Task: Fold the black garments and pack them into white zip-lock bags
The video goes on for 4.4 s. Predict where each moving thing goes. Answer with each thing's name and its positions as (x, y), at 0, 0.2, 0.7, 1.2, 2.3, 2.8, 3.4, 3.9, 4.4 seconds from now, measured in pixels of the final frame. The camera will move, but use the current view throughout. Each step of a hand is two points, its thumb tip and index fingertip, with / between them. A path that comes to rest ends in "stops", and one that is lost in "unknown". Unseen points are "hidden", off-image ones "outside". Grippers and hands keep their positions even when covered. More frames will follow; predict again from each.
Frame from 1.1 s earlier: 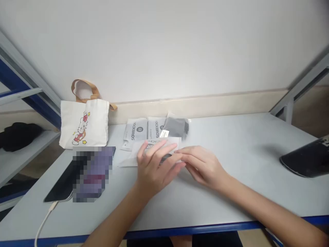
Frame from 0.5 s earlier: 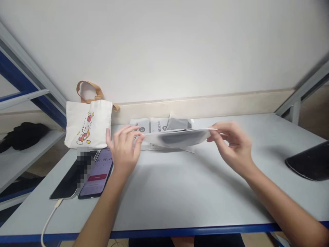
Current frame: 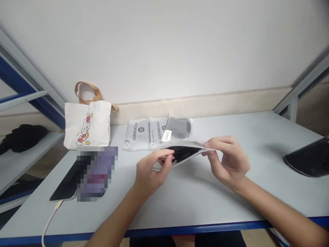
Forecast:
frosted white zip-lock bag: (182, 151) (191, 155) (224, 135) (218, 130) (221, 137) stops
black garment: (182, 153) (180, 160) (172, 150) (173, 180) (194, 178) (187, 178) (189, 189) (191, 200) (191, 200)
left hand: (169, 158)/(174, 153) (178, 167)/(173, 152) (149, 150)/(147, 137) (158, 175)/(152, 156) (152, 179)/(150, 158) (159, 198)/(174, 184) (177, 213)/(185, 182) (179, 192)/(178, 158) (184, 194)/(180, 164)
right hand: (209, 150)/(206, 147) (211, 165)/(200, 163) (240, 138)/(240, 134) (235, 145)/(232, 142) (247, 171)/(232, 163) (213, 180)/(211, 176) (207, 198)/(202, 190) (202, 195)/(189, 182) (193, 178)/(184, 163)

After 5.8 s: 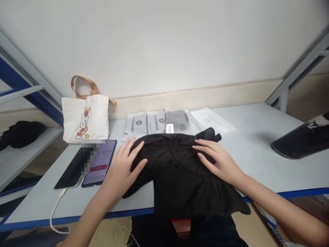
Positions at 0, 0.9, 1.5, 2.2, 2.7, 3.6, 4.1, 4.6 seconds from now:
black garment: (182, 175) (183, 173) (193, 177) (191, 174) (185, 181) (179, 173) (179, 160) (175, 157)
left hand: (145, 160)/(144, 143) (127, 160)/(129, 149) (178, 163)/(186, 144) (155, 140)/(154, 128) (137, 167)/(149, 158) (150, 188)/(154, 166) (145, 173)/(146, 168) (145, 161)/(141, 148)
right hand: (199, 155)/(191, 147) (206, 148)/(203, 148) (208, 149)/(204, 147) (205, 136)/(199, 133) (222, 161)/(216, 162) (213, 187)/(202, 164) (212, 156)/(218, 161) (203, 148)/(204, 138)

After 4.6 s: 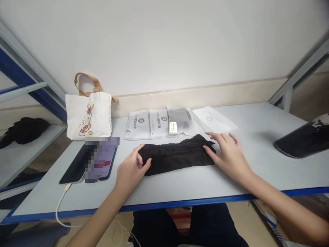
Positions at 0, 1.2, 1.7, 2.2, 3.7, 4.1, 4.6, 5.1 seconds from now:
frosted white zip-lock bag: (214, 121) (214, 121) (214, 121) (214, 121) (201, 127) (199, 125) (207, 139) (211, 155)
black garment: (178, 155) (203, 152) (199, 150) (195, 149) (193, 182) (196, 149) (192, 152) (190, 160)
left hand: (147, 159)/(143, 146) (214, 139)/(210, 115) (207, 150)/(199, 137) (216, 157)/(218, 139) (190, 213)/(202, 192) (190, 159)/(199, 157) (195, 162)/(200, 160) (190, 156)/(197, 153)
right hand: (206, 147)/(207, 137) (172, 172)/(174, 148) unknown

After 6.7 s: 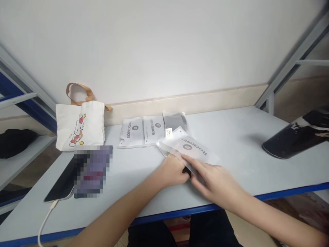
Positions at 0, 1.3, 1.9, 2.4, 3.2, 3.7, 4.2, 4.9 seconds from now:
frosted white zip-lock bag: (189, 149) (186, 142) (183, 144) (187, 148) (189, 149) (187, 155) (256, 134) (217, 129)
black garment: (188, 159) (188, 143) (186, 146) (191, 150) (191, 152) (191, 155) (253, 133) hidden
left hand: (191, 166)/(197, 162) (166, 157)/(172, 157) (169, 158)/(173, 159) (172, 168)/(176, 172) (161, 157)/(166, 156) (153, 156)/(153, 155) (160, 160)/(163, 153) (171, 169)/(174, 160)
right hand: (195, 175)/(182, 155) (195, 154)/(195, 151) (192, 165)/(189, 155) (188, 169)/(183, 167) (214, 157)/(212, 139) (212, 157)/(213, 155) (261, 148)/(260, 148) (229, 141)/(222, 128)

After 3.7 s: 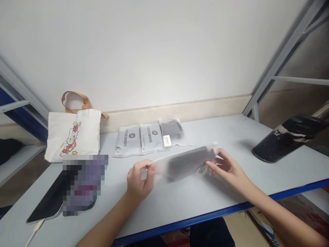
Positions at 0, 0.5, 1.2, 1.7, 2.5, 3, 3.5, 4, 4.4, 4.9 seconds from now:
frosted white zip-lock bag: (185, 163) (244, 142) (210, 136) (213, 136) stops
black garment: (188, 163) (242, 140) hidden hidden hidden hidden hidden hidden hidden hidden
frosted zip-lock bag with white label: (174, 132) (174, 132) (174, 132) (174, 132) (177, 146) (176, 150) (169, 144) (154, 152) (167, 146) (167, 148)
black garment: hidden hidden hidden hidden (179, 145) (176, 149) (171, 143) (158, 154) (169, 146) (169, 151)
left hand: (152, 165)/(151, 165) (159, 169)/(162, 162) (169, 179)/(172, 169) (169, 178)/(172, 169) (166, 167)/(170, 159) (160, 162)/(161, 162) (151, 154)/(153, 147) (172, 166)/(170, 165) (152, 151)/(152, 150) (157, 158)/(164, 154)
right hand: (208, 164)/(209, 162) (251, 154)/(250, 155) (222, 148)/(215, 136) (194, 150)/(189, 135) (171, 166)/(166, 163) (192, 142)/(187, 137) (190, 147)/(188, 146) (179, 166)/(173, 166) (191, 151)/(188, 149) (189, 149)/(188, 148)

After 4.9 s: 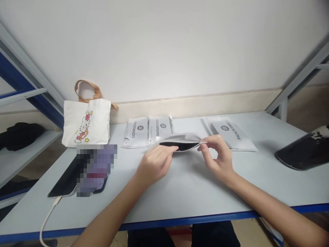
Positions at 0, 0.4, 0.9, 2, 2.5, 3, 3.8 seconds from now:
frosted zip-lock bag with white label: (180, 143) (173, 146) (192, 132) (180, 132) stops
black garment: (180, 145) (175, 151) (142, 138) (172, 175) (186, 188) (186, 204) (191, 192)
left hand: (166, 152)/(174, 148) (168, 155)/(172, 141) (140, 139)/(137, 129) (159, 170)/(155, 152) (161, 194)/(166, 175) (163, 201)/(171, 187) (178, 179)/(189, 158)
right hand: (202, 146)/(202, 144) (191, 157)/(188, 156) (214, 124)/(215, 127) (183, 161)/(184, 162) (217, 173)/(199, 168) (208, 180)/(198, 166) (190, 184)/(185, 152)

